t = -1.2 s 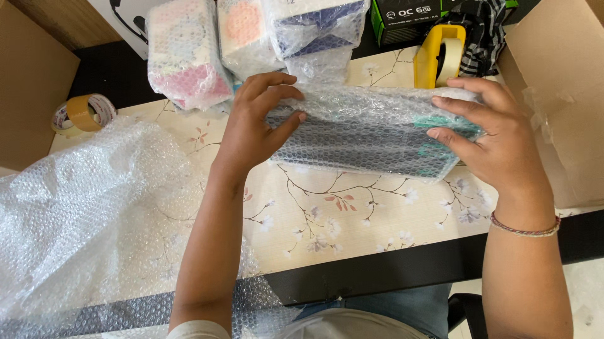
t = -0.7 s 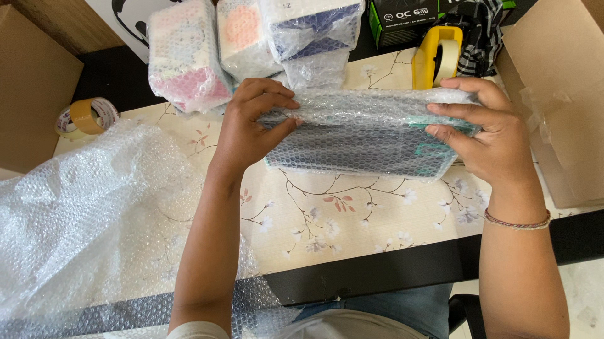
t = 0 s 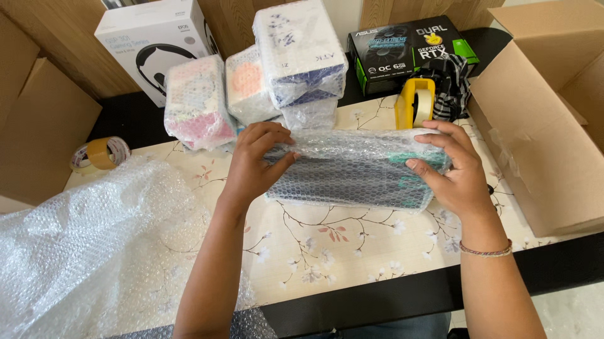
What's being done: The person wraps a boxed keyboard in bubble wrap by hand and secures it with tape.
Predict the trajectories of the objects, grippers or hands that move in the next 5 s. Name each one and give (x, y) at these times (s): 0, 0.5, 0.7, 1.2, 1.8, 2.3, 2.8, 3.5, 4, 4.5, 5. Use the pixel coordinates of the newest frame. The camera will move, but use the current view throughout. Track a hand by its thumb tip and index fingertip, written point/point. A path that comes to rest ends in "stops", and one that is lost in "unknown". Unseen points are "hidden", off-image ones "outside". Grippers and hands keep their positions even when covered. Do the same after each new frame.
left hand: (297, 153)/(294, 145) (291, 149)/(291, 151) (294, 152)/(291, 148) (295, 159)/(291, 149) (297, 161)/(291, 151) (297, 159)/(291, 149) (296, 161)/(291, 150) (295, 158)/(290, 145) (289, 161)/(287, 148) (295, 157)/(287, 148) (295, 166)/(286, 151)
right hand: (409, 160)/(417, 138) (409, 159)/(413, 144) (410, 159)/(415, 142) (455, 139)/(449, 134) (434, 143)/(428, 130) (440, 137)/(439, 138) (450, 131)/(462, 130) (304, 169)/(306, 160) (304, 162)/(315, 166) (305, 164)/(314, 171) (318, 180)/(324, 179)

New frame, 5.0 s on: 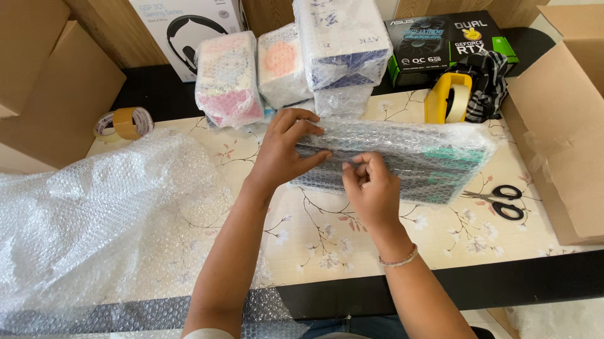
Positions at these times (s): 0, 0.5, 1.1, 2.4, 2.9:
bubble-wrapped black and green keyboard box: (389, 160) (378, 162) (394, 124) (421, 113) (207, 110)
left hand: (327, 150)/(321, 133) (310, 158)/(294, 118) (295, 191)/(286, 164) (353, 192)/(337, 154) (173, 155)/(175, 142)
right hand: (348, 166)/(354, 166) (434, 190)/(454, 175) (483, 137)/(506, 117) (436, 173)/(441, 152) (263, 169)/(264, 109)

